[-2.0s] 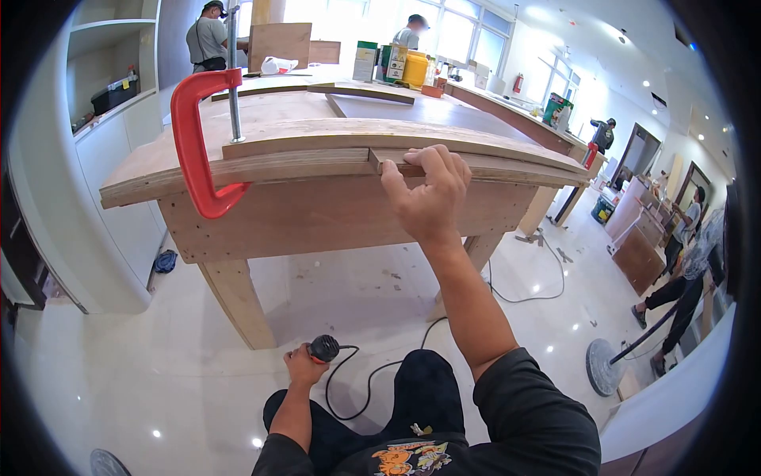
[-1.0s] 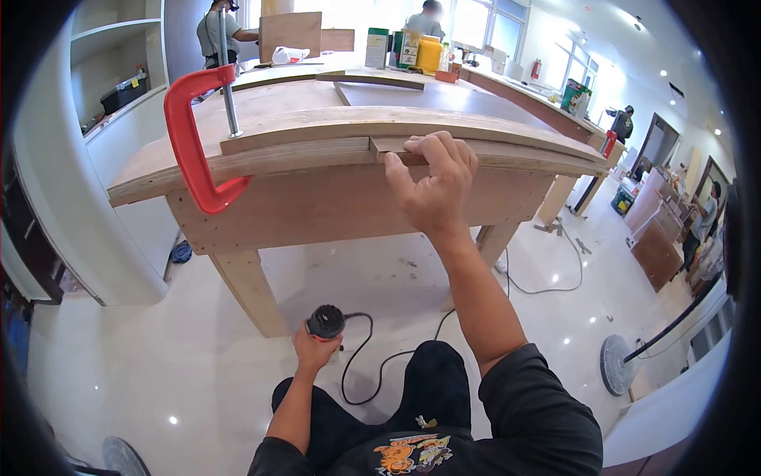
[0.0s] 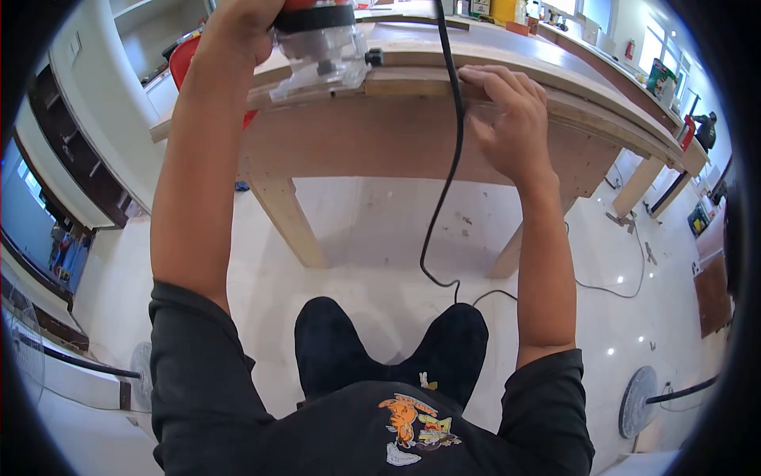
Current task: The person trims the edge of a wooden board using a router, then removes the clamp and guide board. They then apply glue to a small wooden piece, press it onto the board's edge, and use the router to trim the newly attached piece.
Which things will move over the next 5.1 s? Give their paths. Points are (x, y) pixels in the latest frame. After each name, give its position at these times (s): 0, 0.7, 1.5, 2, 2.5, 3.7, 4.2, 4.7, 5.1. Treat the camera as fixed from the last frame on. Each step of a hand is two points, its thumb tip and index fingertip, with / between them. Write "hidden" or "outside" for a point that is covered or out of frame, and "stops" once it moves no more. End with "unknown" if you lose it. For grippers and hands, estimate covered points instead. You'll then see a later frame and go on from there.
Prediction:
orange and black corded trim router: (316, 26) (332, 26) (289, 37) outside hidden hidden hidden hidden hidden
left hand: outside outside (312, 16)/(309, 2) outside unknown
right hand: (473, 106)/(467, 77) (485, 114)/(471, 75) (487, 129)/(486, 100) (686, 277)/(692, 269) unknown

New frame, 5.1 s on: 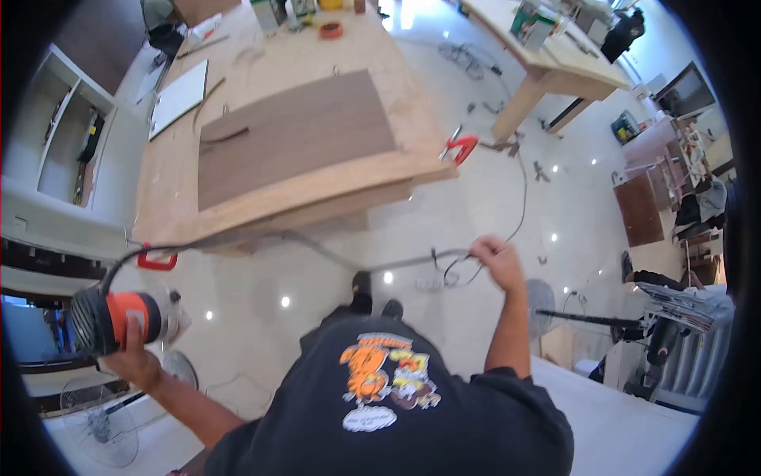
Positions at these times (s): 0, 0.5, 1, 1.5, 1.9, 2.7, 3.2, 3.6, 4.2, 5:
orange and black corded trim router: (125, 320) (170, 322) (197, 298) (220, 297) (239, 316) (225, 328) (166, 266) (165, 248) (172, 262) (173, 263)
left hand: (126, 314)/(107, 304) (181, 322)/(148, 303) (216, 306)/(191, 280) (228, 309)/(214, 292) (249, 323)/(231, 315) (237, 330)/(221, 333) (177, 271)/(164, 258) (176, 251)/(168, 239) (183, 269)/(175, 251) (184, 272)/(175, 250)
right hand: (473, 248)/(473, 249) (422, 304)/(431, 302) (420, 327)/(425, 331) (395, 282)/(398, 283) (411, 194)/(414, 198) (408, 193)/(419, 196) (312, 206)/(320, 197) (273, 238)/(275, 230) (264, 190)/(272, 176) (267, 190)/(273, 179)

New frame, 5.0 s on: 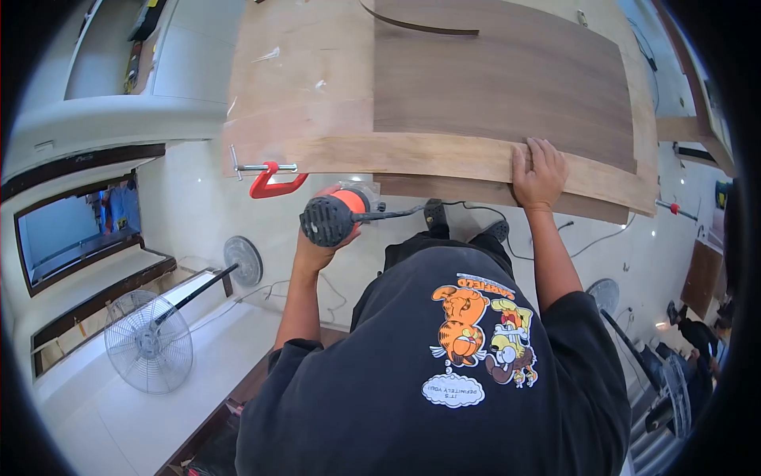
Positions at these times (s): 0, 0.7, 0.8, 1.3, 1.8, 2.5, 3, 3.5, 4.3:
orange and black corded trim router: (338, 214) (337, 213) (335, 214) (348, 218) (359, 219) (363, 216) (364, 220) (362, 220) (360, 209)
left hand: (360, 233)/(341, 193) (354, 238)/(340, 191) (355, 237)/(341, 193) (370, 241)/(350, 205) (387, 235)/(365, 204) (387, 236)/(369, 209) (389, 242)/(372, 214) (386, 240)/(368, 215) (374, 227)/(361, 197)

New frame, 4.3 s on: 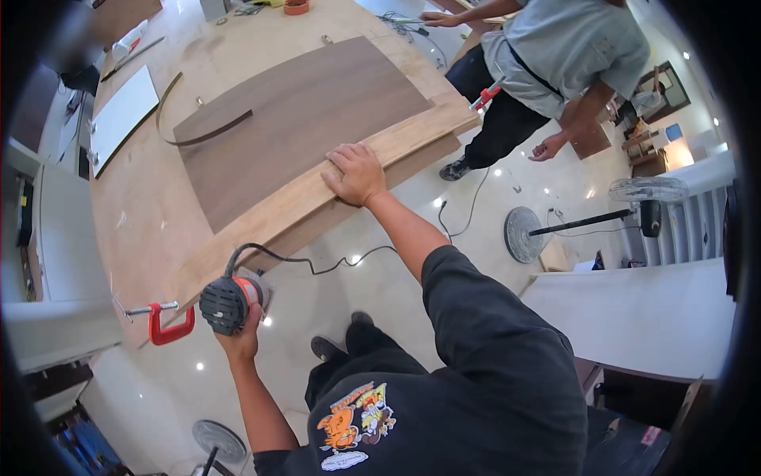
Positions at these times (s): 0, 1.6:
left hand: (255, 307)/(229, 289) (238, 316)/(209, 294)

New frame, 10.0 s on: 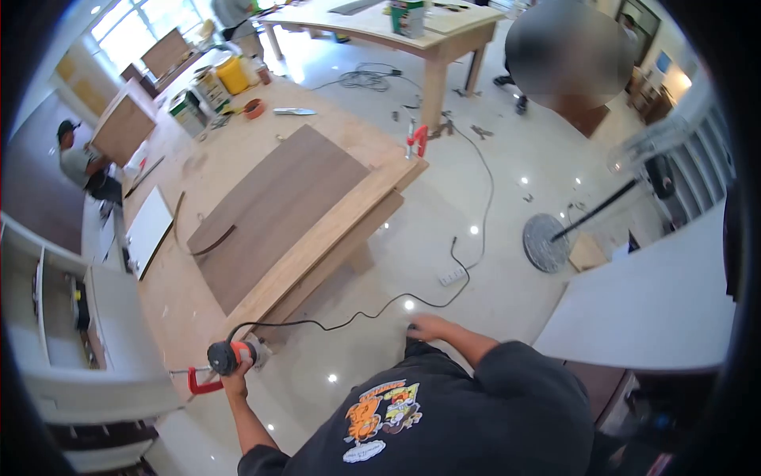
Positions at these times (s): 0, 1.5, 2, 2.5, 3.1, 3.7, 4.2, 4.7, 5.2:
orange and black corded trim router: (234, 356) (377, 301) (440, 305) hidden hidden (416, 314) (406, 273) (430, 235) (458, 206)
left hand: (250, 363)/(237, 350) (381, 319)/(378, 284) (323, 333)/(314, 316) (274, 294)/(252, 279) (280, 296)/(254, 277) (257, 233)/(234, 212) (271, 242)/(258, 223) (269, 243)/(257, 222) (274, 227)/(256, 216)
right hand: (412, 336)/(413, 321) (375, 321)/(365, 285) (434, 317)/(449, 296) (468, 338)/(489, 325) (454, 346)/(475, 330) (416, 326)/(428, 302) (408, 286)/(418, 262) (428, 243)/(446, 225) (462, 204)/(481, 202)

